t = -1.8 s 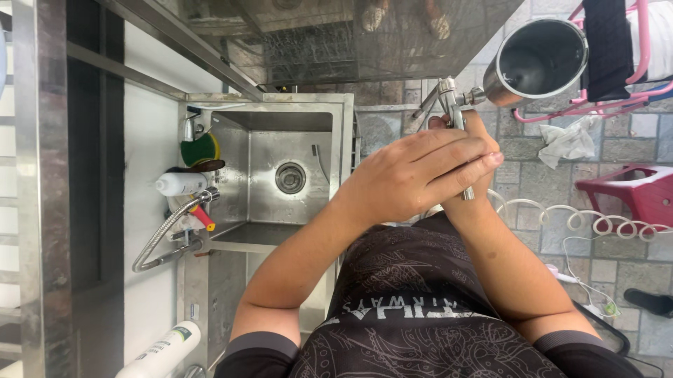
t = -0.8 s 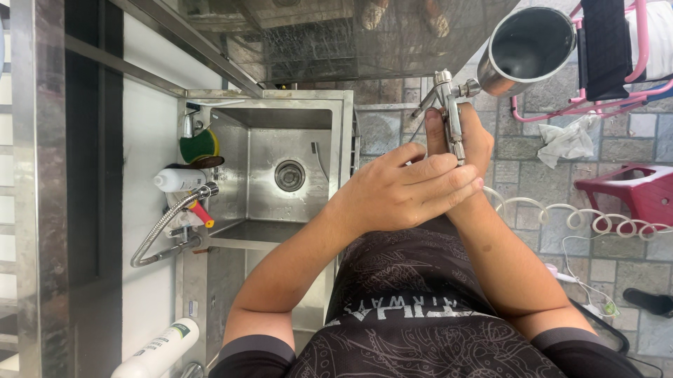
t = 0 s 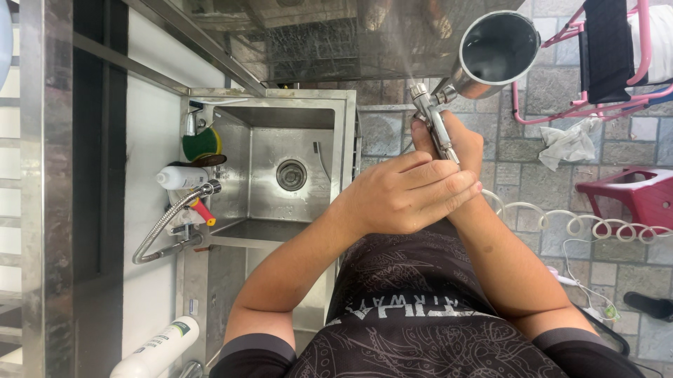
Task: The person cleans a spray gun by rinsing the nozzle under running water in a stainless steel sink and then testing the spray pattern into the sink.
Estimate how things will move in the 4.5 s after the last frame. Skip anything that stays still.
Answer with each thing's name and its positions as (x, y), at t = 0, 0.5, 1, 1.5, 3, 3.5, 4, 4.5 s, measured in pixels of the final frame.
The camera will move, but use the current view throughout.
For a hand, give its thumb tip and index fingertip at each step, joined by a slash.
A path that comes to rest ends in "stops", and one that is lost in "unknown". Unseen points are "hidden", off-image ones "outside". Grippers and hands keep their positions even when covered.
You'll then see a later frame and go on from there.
metal spray gun with cup: (432, 105) (447, 102) (434, 91) (424, 78) (420, 82) (420, 86) (423, 86) (420, 111)
left hand: (449, 193)/(477, 181) (457, 198)/(476, 186) (437, 190)/(469, 178) (431, 184)/(459, 170) (438, 179)/(451, 173) (426, 182)/(461, 172) (432, 185)/(456, 175) (431, 204)/(451, 195)
right hand: (416, 122)/(424, 135) (429, 116)/(440, 132) (412, 111)/(426, 119) (399, 95)/(416, 113) (397, 101)/(417, 119) (397, 105)/(414, 121) (401, 105)/(415, 115) (403, 126)/(412, 137)

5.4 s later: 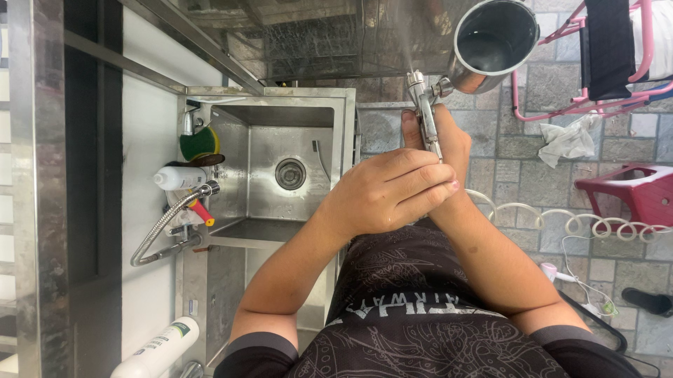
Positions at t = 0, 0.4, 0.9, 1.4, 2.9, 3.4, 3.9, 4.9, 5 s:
metal spray gun with cup: (425, 97) (426, 94) (428, 95) (427, 96) (428, 96) (428, 97) (429, 98) (426, 128) (425, 116)
left hand: (441, 190)/(456, 182) (444, 187)/(452, 185) (441, 191)/(462, 181) (437, 192)/(463, 183) (440, 192)/(468, 183) (440, 195)/(465, 186) (443, 198)/(464, 189) (416, 119)/(406, 90) (434, 218)/(429, 177)
right hand: (404, 115)/(416, 130) (404, 113)/(419, 131) (406, 115)/(420, 128) (406, 114)/(420, 128) (406, 113)/(419, 127) (407, 114)/(421, 128) (408, 117)/(420, 127) (408, 145)/(413, 143) (411, 142)/(421, 138)

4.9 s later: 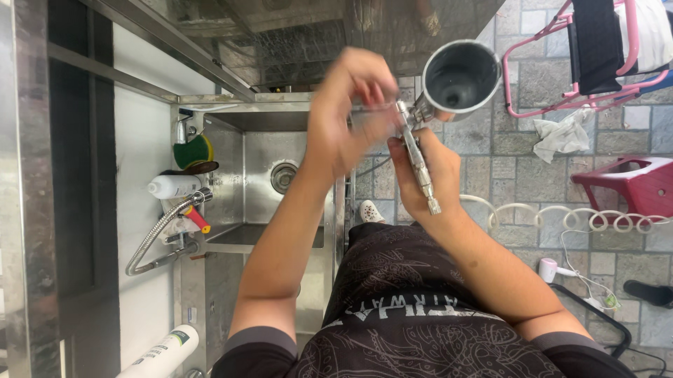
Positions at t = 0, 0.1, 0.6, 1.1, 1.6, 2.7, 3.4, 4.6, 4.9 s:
metal spray gun with cup: (411, 127) (410, 116) (411, 115) (415, 112) (419, 109) (424, 107) (419, 110) (414, 111) (413, 114)
left hand: (399, 120)/(388, 91) (419, 218)/(412, 178) (432, 200)/(433, 201) (434, 196)/(448, 194) (438, 198)/(454, 194) (444, 194)/(456, 191) (417, 201)/(437, 198) (425, 202)/(445, 192) (422, 199)/(441, 196)
right hand: (394, 145)/(399, 143) (397, 142)/(407, 138) (402, 138)/(410, 143) (403, 135)/(413, 140) (406, 131)/(418, 143) (408, 128)/(416, 131) (402, 126)/(412, 134) (395, 129)/(407, 136) (396, 131)/(407, 138)

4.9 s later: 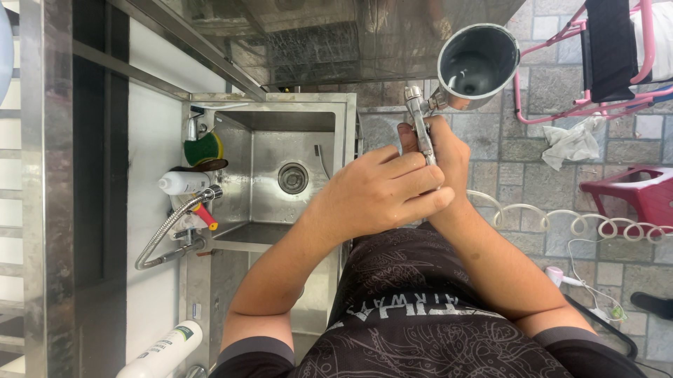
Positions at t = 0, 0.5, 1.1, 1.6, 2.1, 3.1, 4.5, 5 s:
metal spray gun with cup: (421, 110) (422, 109) (391, 113) (404, 98) (331, 103) (166, 201) (160, 239) (162, 235)
left hand: (427, 195)/(446, 192) (432, 191)/(461, 190) (440, 221)/(473, 216) (464, 214)/(483, 220) (370, 215)/(379, 247) (265, 252)/(239, 312) (209, 277)/(225, 295) (215, 274)/(222, 284)
right hand: (403, 128)/(414, 135) (406, 126)/(418, 142) (393, 175)/(379, 139) (393, 144)/(380, 137) (338, 139)/(339, 137) (220, 239)/(219, 225) (211, 263)/(207, 253) (214, 260)/(211, 252)

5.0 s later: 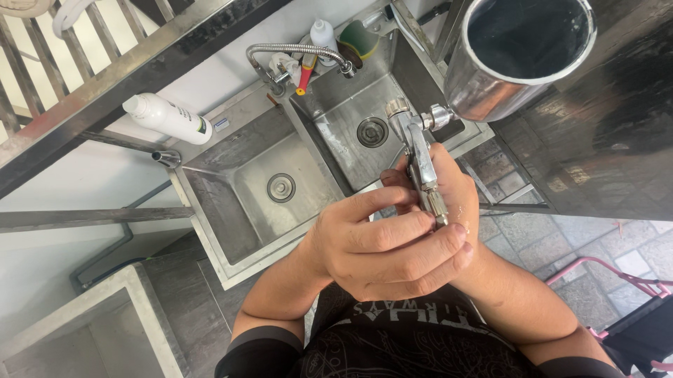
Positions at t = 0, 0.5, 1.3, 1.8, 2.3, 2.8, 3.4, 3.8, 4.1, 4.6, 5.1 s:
metal spray gun with cup: (416, 132) (417, 133) (417, 136) (423, 138) (422, 139) (421, 138) (426, 139) (435, 139) (487, 141) (638, 212) (653, 231)
left hand: (439, 209)/(458, 229) (447, 247)/(475, 252) (447, 240)/(475, 250) (446, 216)/(459, 210) (441, 213)/(476, 219) (453, 211)/(465, 214) (463, 213)/(476, 214) (464, 219)/(492, 213) (507, 231)/(537, 224) (613, 295)/(670, 302) (626, 308)/outside
right hand: (395, 180)/(399, 172) (399, 183)/(402, 171) (396, 186)/(401, 174) (402, 195)/(416, 183) (398, 194)/(416, 178) (398, 198)/(415, 182) (404, 197)/(417, 179) (414, 190)/(424, 172) (446, 187)/(454, 172) (550, 224)/(565, 223) (568, 244)/(579, 244)

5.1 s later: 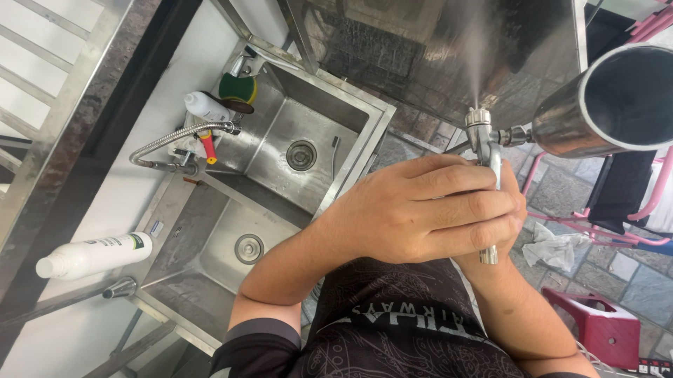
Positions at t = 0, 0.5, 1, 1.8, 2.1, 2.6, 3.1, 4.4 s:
metal spray gun with cup: (490, 140) (488, 139) (485, 140) (482, 144) (478, 145) (448, 142) (423, 150) (399, 157)
left hand: (487, 223)/(521, 218) (480, 229)/(517, 216) (480, 234)/(522, 217) (486, 234)/(514, 220) (483, 234)/(511, 221) (455, 195)/(466, 177) (426, 229)/(426, 203) (365, 183)/(343, 174)
right hand: (451, 180)/(464, 174) (448, 180)/(463, 169) (446, 185)/(464, 179) (445, 186)/(459, 181) (439, 187)/(455, 181) (423, 181)/(436, 167) (398, 210)/(419, 179) (409, 219)/(384, 175)

